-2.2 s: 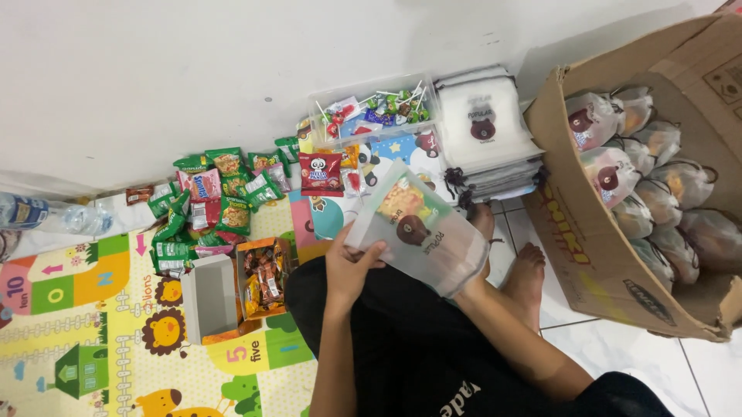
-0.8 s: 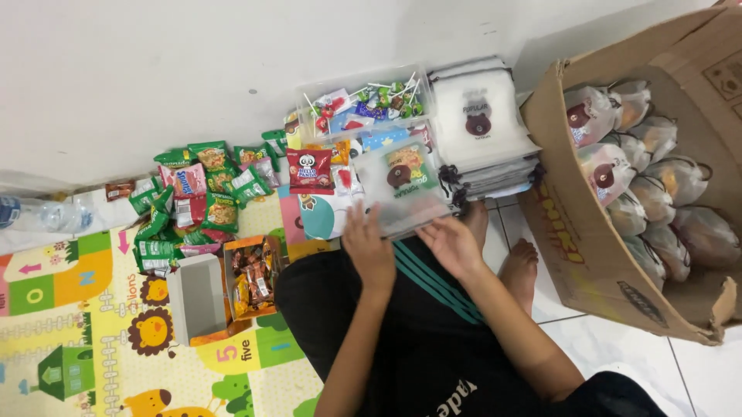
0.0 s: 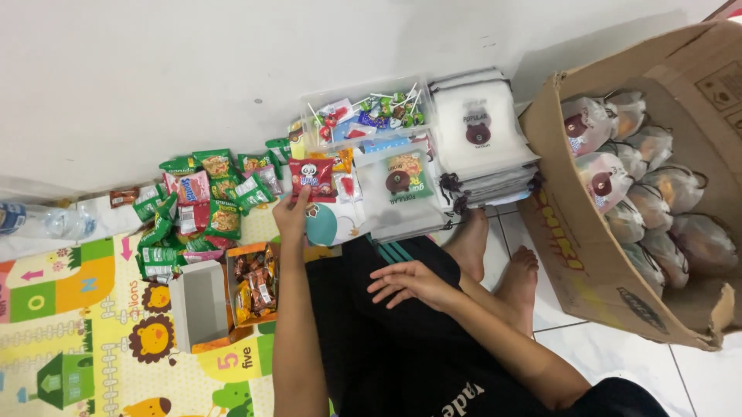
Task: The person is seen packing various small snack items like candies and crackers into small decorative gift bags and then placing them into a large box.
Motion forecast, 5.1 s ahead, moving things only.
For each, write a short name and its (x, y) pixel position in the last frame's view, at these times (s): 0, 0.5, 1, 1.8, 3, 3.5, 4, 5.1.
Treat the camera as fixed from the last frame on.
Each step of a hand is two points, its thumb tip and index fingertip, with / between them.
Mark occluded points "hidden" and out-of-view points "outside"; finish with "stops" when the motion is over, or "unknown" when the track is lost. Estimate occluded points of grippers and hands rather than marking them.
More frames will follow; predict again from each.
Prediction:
frosted bear-print drawstring gift bag: (399, 190) (399, 190) (399, 190) (401, 190) (404, 197) (400, 200) (397, 202) (408, 204)
red Hello Panda snack packet: (312, 178) (338, 223) (393, 251) (422, 251) (392, 205) (381, 198) (376, 195) (390, 198)
left hand: (310, 189)/(302, 191) (336, 231)/(322, 227) (395, 256)/(380, 245) (399, 235)/(398, 231) (415, 244)/(418, 208) (418, 244)/(418, 213) (424, 245)/(418, 215) (390, 156)/(387, 166)
right hand: (389, 277)/(374, 276) (380, 241)/(389, 206) (422, 241)/(415, 212) (441, 251)/(440, 246) (429, 232)/(417, 222) (420, 232)/(413, 225) (422, 234)/(421, 228) (441, 220)/(425, 208)

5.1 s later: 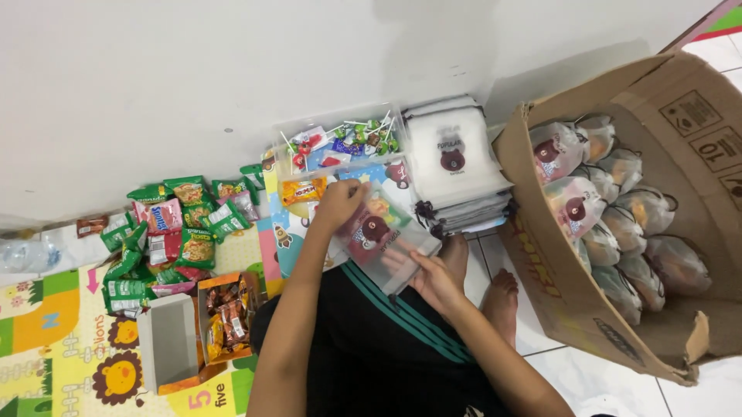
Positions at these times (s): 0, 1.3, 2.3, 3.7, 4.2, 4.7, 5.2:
frosted bear-print drawstring gift bag: (383, 235) (373, 228) (374, 222) (374, 222) (381, 224) stops
red lollipop in white wrapper: (319, 220) (319, 220) (316, 207) (410, 277) (414, 268) (409, 240) (397, 225)
left hand: (364, 187)/(362, 197) (371, 274)/(359, 247) (370, 268)/(362, 253) (376, 269)/(379, 256) (379, 269)/(382, 256) (394, 273)/(400, 261) (393, 272)/(399, 262)
right hand: (414, 252)/(399, 239) (398, 286)/(406, 302) (325, 218)/(324, 204) (422, 278)/(425, 267) (423, 270)/(426, 264) (426, 258)/(423, 252) (418, 270)/(431, 265)

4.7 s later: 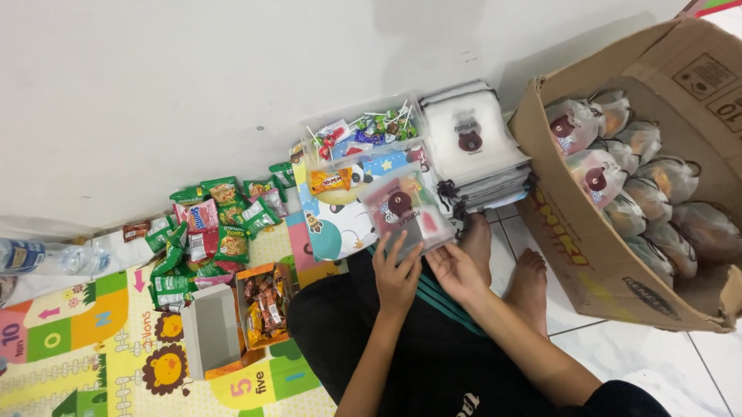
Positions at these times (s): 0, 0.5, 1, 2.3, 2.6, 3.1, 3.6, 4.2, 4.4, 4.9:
red Hello Panda snack packet: (391, 208) (387, 207) (387, 209) (387, 206) (387, 206) (387, 206) (389, 206) (390, 206) (385, 201) (384, 189)
red lollipop in white wrapper: (428, 222) (417, 204) (416, 204) (418, 202) (418, 202) (418, 202) (421, 202) (423, 202) (420, 198) (419, 194)
orange wrapped snack bar: (330, 181) (330, 181) (330, 181) (446, 242) (444, 271) (427, 271) (423, 235) (415, 229) (402, 226) (394, 221)
left hand: (416, 251)/(421, 238) (415, 251)/(421, 241) (393, 246)/(394, 233) (434, 259)/(425, 238) (410, 261)/(412, 226) (410, 252)/(415, 231) (411, 250)/(417, 230) (412, 251)/(419, 232) (411, 250)/(420, 232) (404, 248)/(408, 236)
right hand: (445, 239)/(442, 234) (439, 247)/(451, 241) (443, 251)/(444, 247) (456, 244)/(449, 243) (454, 263)/(454, 277) (433, 261)/(434, 262) (433, 245)/(437, 241) (417, 244)/(423, 238) (414, 236)/(425, 226) (412, 244)/(412, 236)

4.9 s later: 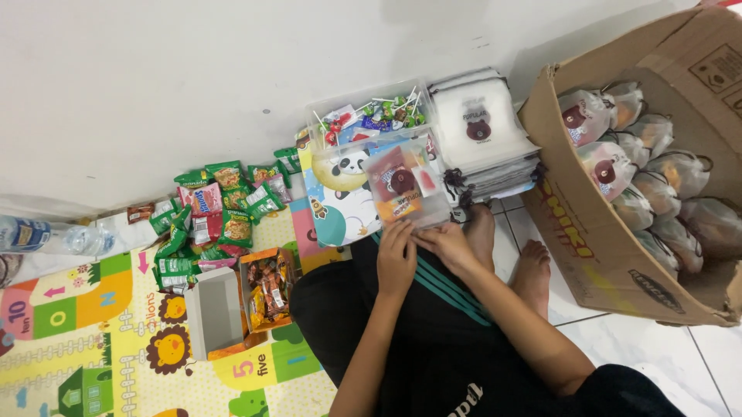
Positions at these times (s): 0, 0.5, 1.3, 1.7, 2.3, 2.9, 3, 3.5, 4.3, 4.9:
frosted bear-print drawstring gift bag: (406, 185) (406, 189) (405, 187) (405, 186) (401, 187) (351, 215) (348, 214) (341, 208) (370, 208) (369, 213)
red Hello Panda snack packet: (391, 175) (391, 176) (390, 175) (391, 174) (391, 178) (357, 211) (354, 212) (349, 210) (377, 215) (377, 219)
red lollipop in white wrapper: (427, 181) (427, 183) (425, 180) (425, 179) (421, 187) (331, 225) (327, 225) (318, 214) (346, 208) (348, 211)
orange wrapped snack bar: (400, 207) (397, 208) (396, 206) (396, 205) (397, 210) (344, 189) (342, 190) (343, 185) (380, 188) (384, 193)
left hand: (409, 235)/(414, 223) (394, 238)/(394, 230) (375, 238)/(377, 235) (376, 237)/(375, 241) (323, 257)/(323, 261) (355, 264)/(337, 252) (374, 260)/(346, 247) (331, 251)/(324, 239) (343, 248)/(337, 235) (335, 236)/(339, 237)
right hand: (417, 231)/(417, 223) (449, 222)/(450, 225) (459, 211)/(455, 212) (453, 214)/(452, 212) (504, 185)/(502, 189) (396, 255)/(386, 246) (397, 245)/(387, 238) (381, 225)/(378, 215) (409, 230)/(406, 231) (392, 228)/(400, 228)

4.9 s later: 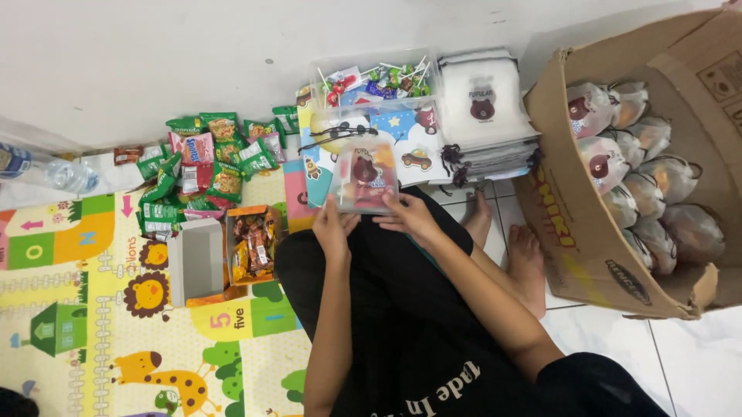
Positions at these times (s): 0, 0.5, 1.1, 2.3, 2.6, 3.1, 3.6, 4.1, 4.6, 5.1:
frosted bear-print drawstring gift bag: (365, 176) (368, 183) (463, 219) (624, 209) (600, 218) (617, 212) (634, 207) stops
red Hello Panda snack packet: (372, 183) (377, 190) (472, 230) (628, 214) (608, 222) hidden hidden hidden hidden hidden
red lollipop in white wrapper: (344, 171) (350, 171) (457, 196) (626, 178) (603, 193) hidden hidden hidden hidden hidden
orange wrapped snack bar: (383, 158) (390, 161) (512, 210) (682, 208) (653, 219) hidden hidden hidden hidden (640, 207)
frosted bear-print drawstring gift bag: (482, 103) (482, 103) (482, 103) (482, 103) (482, 103) (482, 103) (482, 103) (490, 117) (447, 212) (404, 157)
left hand: (328, 196)/(332, 200) (330, 201)/(333, 195) (407, 209)/(415, 196) (493, 199)/(500, 196) (494, 199)/(499, 195) (482, 198)/(489, 193) (468, 199)/(476, 190) (460, 197)/(469, 188) (423, 210)/(425, 190) (390, 191)/(365, 173)
right hand: (386, 194)/(394, 197) (397, 207)/(390, 208) (544, 202)/(526, 187) (698, 192)/(684, 204) (665, 209)/(671, 222) (615, 212)/(605, 218) (523, 137)/(514, 113) (526, 133)/(522, 133) (468, 166)/(460, 156) (416, 150)/(416, 128)

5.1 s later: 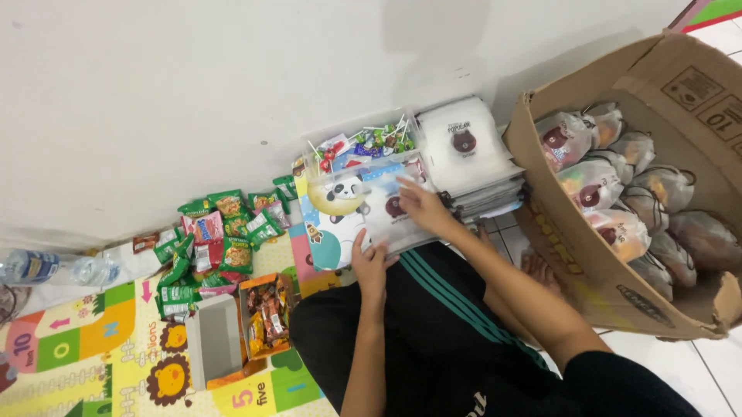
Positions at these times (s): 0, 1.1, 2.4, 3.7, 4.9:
green cracker snack packet: (236, 256) (236, 256) (236, 256) (236, 256) (295, 253)
left hand: (382, 245)/(358, 231) (369, 254)/(369, 245) (374, 258)/(372, 245) (241, 278)/(235, 270) (296, 273)/(293, 273)
right hand: (400, 206)/(397, 185) (416, 243)/(400, 233) (374, 210)/(374, 190) (369, 212)/(373, 187) (363, 232)/(358, 213)

